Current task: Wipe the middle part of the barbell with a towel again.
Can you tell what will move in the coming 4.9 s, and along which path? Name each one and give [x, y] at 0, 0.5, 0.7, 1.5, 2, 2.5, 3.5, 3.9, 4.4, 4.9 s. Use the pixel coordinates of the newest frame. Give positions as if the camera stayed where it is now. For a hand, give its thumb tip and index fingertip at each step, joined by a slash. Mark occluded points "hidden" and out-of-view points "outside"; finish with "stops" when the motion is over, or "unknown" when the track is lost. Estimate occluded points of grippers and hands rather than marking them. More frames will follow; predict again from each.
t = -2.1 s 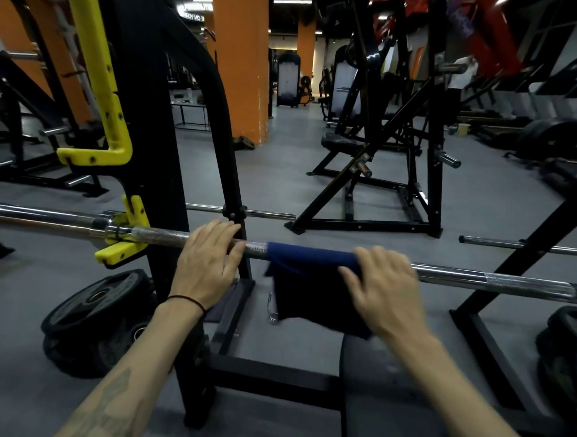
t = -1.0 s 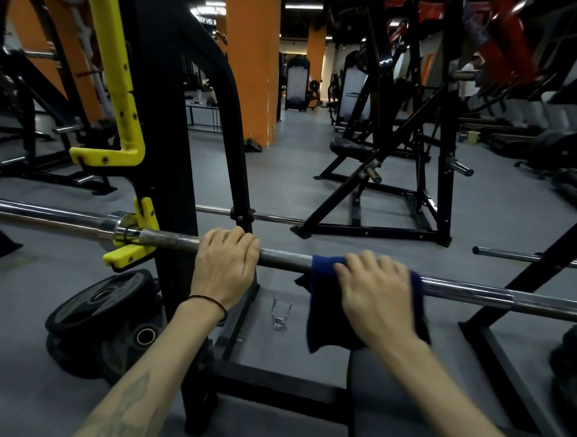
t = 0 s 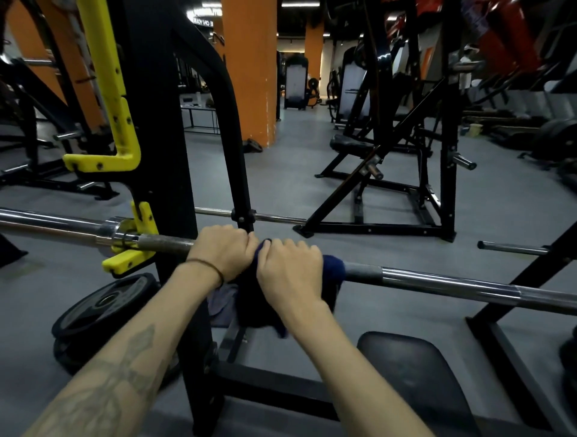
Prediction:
blue towel: [288, 279] [413, 299] [389, 305] [398, 303] [287, 279] [358, 305] [353, 285] [288, 281] [359, 294] [272, 286]
steel barbell: [288, 261] [296, 264] [295, 264] [304, 265] [302, 263] [283, 262] [286, 260] [303, 264] [292, 263] [277, 262]
left hand: [257, 229]/[241, 244] [247, 260]/[245, 248] [257, 258]/[251, 242] [250, 233]/[236, 257] [244, 239]/[238, 246] [240, 263]/[242, 233] [238, 231]/[221, 243] [230, 239]/[228, 248] [226, 267]/[227, 232] [208, 267]/[213, 234]
right hand: [273, 245]/[278, 262] [444, 276]/[452, 278] [404, 268]/[411, 277] [421, 275]/[430, 278] [306, 263]/[318, 266] [366, 267]/[372, 268] [317, 262]/[326, 263] [309, 267]/[315, 254] [354, 263]/[361, 271] [290, 270]/[300, 254]

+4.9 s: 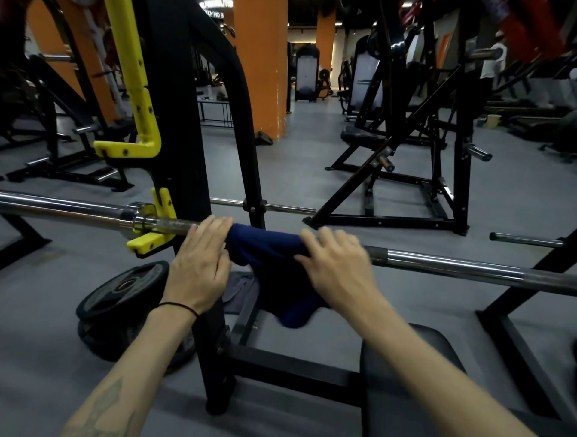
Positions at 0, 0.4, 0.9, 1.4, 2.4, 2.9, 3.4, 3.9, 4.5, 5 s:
blue towel: [284, 268] [371, 277] [228, 248] [313, 265] [262, 250] [318, 262] [227, 244] [252, 245] [292, 262] [284, 260]
steel barbell: [288, 246] [290, 244] [314, 247] [245, 238] [240, 239] [245, 243] [234, 235] [241, 239] [242, 243] [235, 242]
left hand: [225, 249]/[229, 218] [236, 219]/[217, 233] [227, 209]/[214, 223] [224, 210]/[215, 229] [215, 211]/[203, 233] [221, 212]/[212, 229] [177, 244]/[197, 219] [192, 253]/[200, 237] [187, 265]/[193, 245] [211, 239]/[207, 238]
right hand: [301, 253]/[311, 238] [385, 257]/[403, 251] [241, 232]/[258, 240] [337, 236]/[343, 247] [245, 229]/[256, 235] [337, 239]/[352, 253] [246, 236]/[265, 233] [232, 228]/[253, 231] [304, 243]/[329, 245] [307, 241]/[327, 247]

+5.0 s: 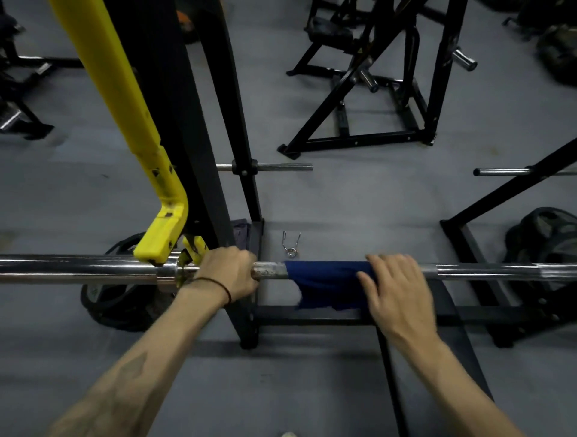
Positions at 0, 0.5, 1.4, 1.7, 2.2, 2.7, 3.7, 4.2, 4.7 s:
blue towel: [338, 282] [303, 279] [386, 283] [340, 278] [389, 280] [312, 270] [350, 274] [336, 271] [413, 279]
steel barbell: [284, 270] [269, 270] [292, 270] [282, 270] [296, 270] [289, 270] [302, 271] [310, 270] [339, 271]
left hand: [257, 270]/[249, 266] [253, 284]/[252, 248] [245, 289]/[243, 250] [244, 291]/[242, 256] [246, 291]/[244, 268] [257, 278]/[249, 269] [247, 280]/[242, 268] [253, 279]/[253, 267] [236, 295]/[240, 274]
right hand: [364, 267]/[374, 261] [324, 277]/[329, 252] [410, 273]/[426, 257] [289, 266]/[310, 248] [415, 273]/[437, 259] [306, 272]/[317, 240] [369, 258]/[377, 256] [263, 261]/[272, 245] [429, 265]/[441, 256]

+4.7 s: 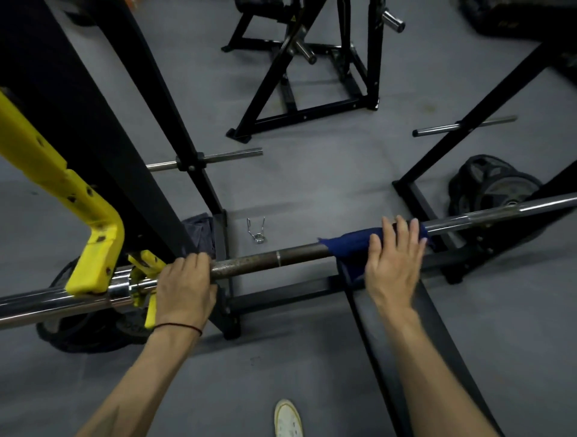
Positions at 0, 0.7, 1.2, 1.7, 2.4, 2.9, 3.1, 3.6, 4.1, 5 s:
blue towel: [365, 248] [348, 247] [275, 262] [347, 244] [376, 236] [365, 248] [385, 233] [313, 255] [286, 258] [277, 263]
steel barbell: [298, 255] [287, 257] [270, 260] [260, 262] [274, 260] [282, 257] [279, 257] [254, 263] [267, 260] [241, 265]
left hand: [202, 298]/[202, 277] [206, 291]/[208, 259] [206, 293]/[205, 253] [208, 309]/[202, 262] [201, 308]/[201, 285] [213, 283]/[212, 275] [214, 297]/[212, 268] [203, 305]/[201, 263] [218, 272]/[211, 269] [199, 304]/[200, 255]
right hand: [376, 234]/[387, 222] [348, 238]/[358, 228] [222, 275]/[226, 245] [282, 245]/[292, 233] [337, 240]/[344, 234] [367, 225]/[368, 240] [343, 236]/[347, 236] [324, 245]/[331, 241] [227, 264]/[235, 256] [301, 248]/[310, 239]

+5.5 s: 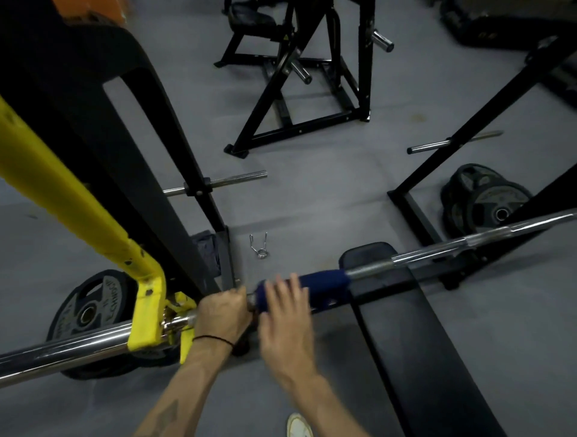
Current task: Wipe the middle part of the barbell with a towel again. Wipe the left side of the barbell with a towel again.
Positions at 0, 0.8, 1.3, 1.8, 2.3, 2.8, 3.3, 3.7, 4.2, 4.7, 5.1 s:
blue towel: [308, 288] [286, 298] [367, 266] [364, 270] [281, 304] [301, 294] [355, 276] [221, 318] [84, 352] [61, 359] [57, 346]
steel barbell: [298, 288] [269, 298] [283, 293] [294, 288] [255, 301] [290, 292] [280, 294] [214, 314] [175, 325] [152, 329] [153, 330]
left hand: [241, 330]/[238, 314] [221, 343]/[219, 297] [246, 331]/[241, 313] [253, 309]/[244, 302] [216, 347]/[216, 297] [234, 331]/[233, 314] [244, 306]/[237, 298] [120, 378]/[137, 343] [22, 416]/[20, 350] outside outside/[6, 342]
right hand: [265, 311]/[271, 282] [241, 314]/[242, 288] [323, 280]/[326, 273] [368, 266]/[368, 260] [305, 279]/[309, 270] [254, 304]/[255, 283] [317, 279]/[317, 274] [195, 313]/[196, 329] [18, 390]/[36, 360] [36, 390]/[51, 342] outside/[31, 342]

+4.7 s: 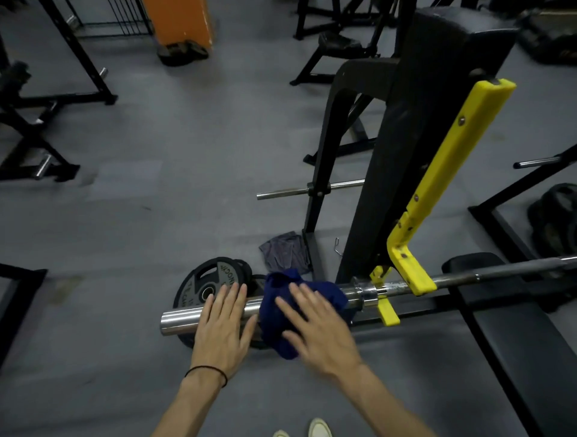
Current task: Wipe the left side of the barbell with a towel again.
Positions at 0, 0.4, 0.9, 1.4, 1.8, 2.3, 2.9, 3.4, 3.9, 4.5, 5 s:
blue towel: [298, 308] [292, 298] [281, 299] [311, 295] [311, 301] [306, 297] [272, 305] [293, 308] [271, 311] [293, 306] [310, 293]
steel barbell: [370, 293] [366, 294] [360, 294] [358, 294] [358, 295] [356, 295] [349, 296] [354, 294] [348, 296] stops
left hand: [253, 314]/[242, 289] [251, 310]/[243, 293] [246, 278]/[241, 295] [245, 302]/[243, 298] [244, 289]/[237, 311] [241, 279]/[235, 298] [228, 322]/[219, 292] [228, 320]/[221, 290] [224, 280]/[217, 298] [213, 320]/[207, 292] [215, 317]/[208, 292]
right hand: [286, 328]/[285, 295] [257, 326]/[269, 293] [277, 330]/[281, 297] [276, 284]/[288, 282] [268, 302]/[273, 290] [267, 301]/[274, 290] [288, 321]/[290, 289] [309, 304]/[319, 280] [288, 307]/[297, 283] [308, 303]/[322, 281] [316, 302]/[333, 282]

